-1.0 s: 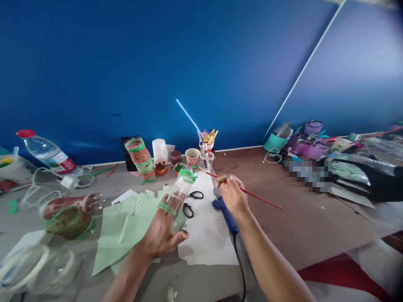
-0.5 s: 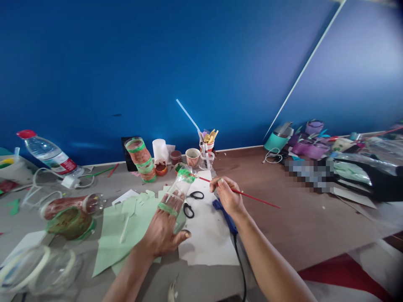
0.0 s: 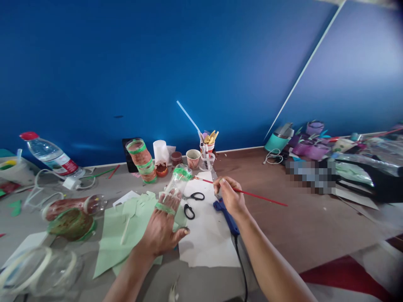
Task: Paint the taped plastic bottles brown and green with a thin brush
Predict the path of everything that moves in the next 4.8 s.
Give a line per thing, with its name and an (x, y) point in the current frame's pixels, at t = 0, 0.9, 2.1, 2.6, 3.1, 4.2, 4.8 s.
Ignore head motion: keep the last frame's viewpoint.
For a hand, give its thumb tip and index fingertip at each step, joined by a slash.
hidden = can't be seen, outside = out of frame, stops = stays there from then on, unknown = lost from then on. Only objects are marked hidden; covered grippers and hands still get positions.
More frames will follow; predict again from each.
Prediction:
clear plastic bottle with green bands: (174, 190) (177, 192) (195, 207) (194, 207) (192, 202) (177, 191) (175, 190)
thin red paintbrush: (240, 191) (245, 188) (231, 187) (232, 189) (233, 190) (237, 196) (239, 194)
left hand: (190, 230)/(181, 194) (193, 231)/(185, 195) (198, 260)/(199, 212) (200, 257)/(201, 211) (173, 238)/(189, 205) (183, 228)/(180, 196) unknown
right hand: (221, 180)/(214, 187) (224, 179)/(219, 187) (217, 178)/(209, 174) (214, 178)/(207, 178) (218, 180)/(211, 174) (217, 184)/(207, 188) (217, 182)/(210, 187)

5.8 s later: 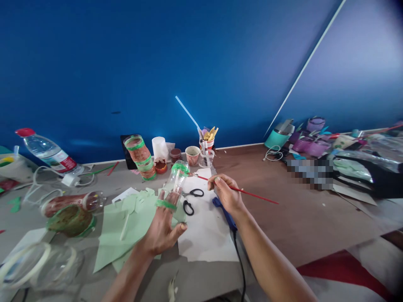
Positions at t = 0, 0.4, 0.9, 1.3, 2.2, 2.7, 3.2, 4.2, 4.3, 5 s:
clear plastic bottle with green bands: (173, 186) (175, 187) (176, 188) (176, 189) (178, 190) (186, 197) (194, 205) (189, 199) (184, 195) (177, 189)
left hand: (186, 226)/(180, 191) (192, 228)/(183, 192) (192, 228)/(184, 193) (189, 226)/(181, 197) (188, 225)/(183, 199) (196, 238)/(193, 201) (198, 254)/(199, 210) (161, 224)/(180, 197) (165, 222)/(181, 194) (173, 220)/(182, 192)
right hand: (216, 178)/(210, 184) (217, 177)/(211, 183) (217, 177)/(212, 183) (216, 177)/(211, 183) (219, 177)/(213, 183) (223, 173)/(214, 168) unknown

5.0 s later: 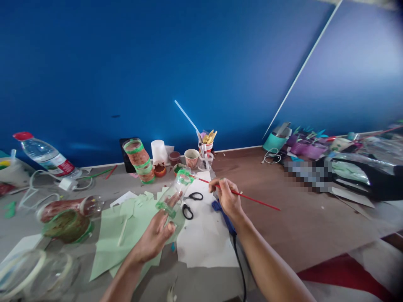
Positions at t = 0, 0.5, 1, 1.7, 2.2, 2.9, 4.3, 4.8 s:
left hand: (172, 224)/(181, 196) (167, 221)/(178, 197) (168, 221)/(179, 198) (185, 228)/(181, 195) (193, 233)/(186, 198) (190, 231)/(185, 197) (190, 229)/(187, 198) (189, 225)/(185, 197)

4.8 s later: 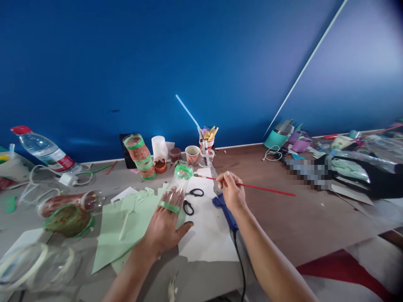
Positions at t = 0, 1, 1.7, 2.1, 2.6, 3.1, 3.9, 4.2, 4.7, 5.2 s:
clear plastic bottle with green bands: (176, 189) (174, 188) (174, 186) (174, 187) (173, 186) (172, 185) (170, 184) (169, 184) (185, 195) (170, 183)
thin red paintbrush: (245, 185) (240, 189) (242, 191) (241, 190) (243, 189) (243, 188) (240, 187) (246, 188) (238, 191) (234, 202)
left hand: (190, 221)/(186, 192) (185, 216)/(183, 191) (176, 208)/(179, 190) (176, 209)/(179, 190) (159, 199)/(173, 189) (145, 191)/(165, 188) (138, 190)/(160, 185) (138, 189)/(160, 185) (150, 197)/(179, 198) (169, 214)/(174, 194)
right hand: (225, 173)/(218, 184) (221, 173)/(213, 185) (222, 175)/(213, 184) (223, 173)/(214, 184) (223, 171)/(216, 184) (225, 172)/(217, 184) (220, 172)/(215, 185) (229, 173)/(218, 178) (223, 174)/(215, 168) (210, 194)/(202, 197)

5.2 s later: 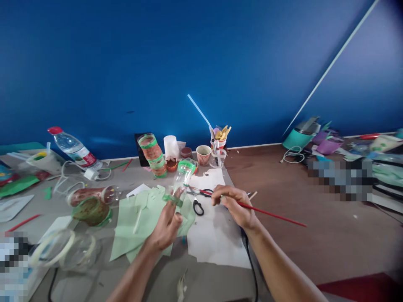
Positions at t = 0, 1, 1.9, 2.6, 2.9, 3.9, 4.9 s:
clear plastic bottle with green bands: (181, 183) (179, 183) (179, 182) (179, 183) (182, 184) (181, 185) (188, 192)
thin red paintbrush: (247, 206) (239, 213) (238, 209) (242, 209) (240, 208) (241, 203) (241, 209)
left hand: (180, 213)/(185, 194) (175, 210)/(181, 190) (176, 212)/(183, 187) (192, 218)/(184, 188) (200, 223)/(190, 192) (199, 223)/(188, 207) (201, 227)/(195, 201)
right hand: (222, 197)/(213, 199) (209, 209)/(203, 212) (213, 206)/(205, 207) (212, 207)/(206, 210) (213, 204)/(205, 201) (213, 204)/(208, 208) (209, 207)/(203, 213)

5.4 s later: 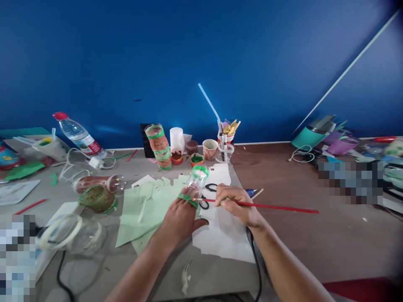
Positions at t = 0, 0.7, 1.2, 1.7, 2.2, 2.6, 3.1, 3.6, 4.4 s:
clear plastic bottle with green bands: (195, 186) (204, 189) (211, 195) (212, 197) (210, 196) (209, 192) (205, 190) (192, 178) (189, 176)
thin red paintbrush: (256, 206) (266, 191) (256, 184) (259, 186) (260, 187) (262, 188) (260, 191) (252, 195) (244, 202)
left hand: (205, 221)/(202, 197) (215, 234)/(212, 193) (216, 250)/(218, 203) (215, 252)/(219, 207) (213, 238)/(218, 202) (165, 184)/(202, 193) (167, 188)/(205, 185) (185, 208)/(194, 182) (186, 209)/(190, 180)
right hand: (219, 200)/(214, 208) (245, 168)/(240, 164) (241, 169)/(226, 167) (234, 171)/(224, 175) unknown

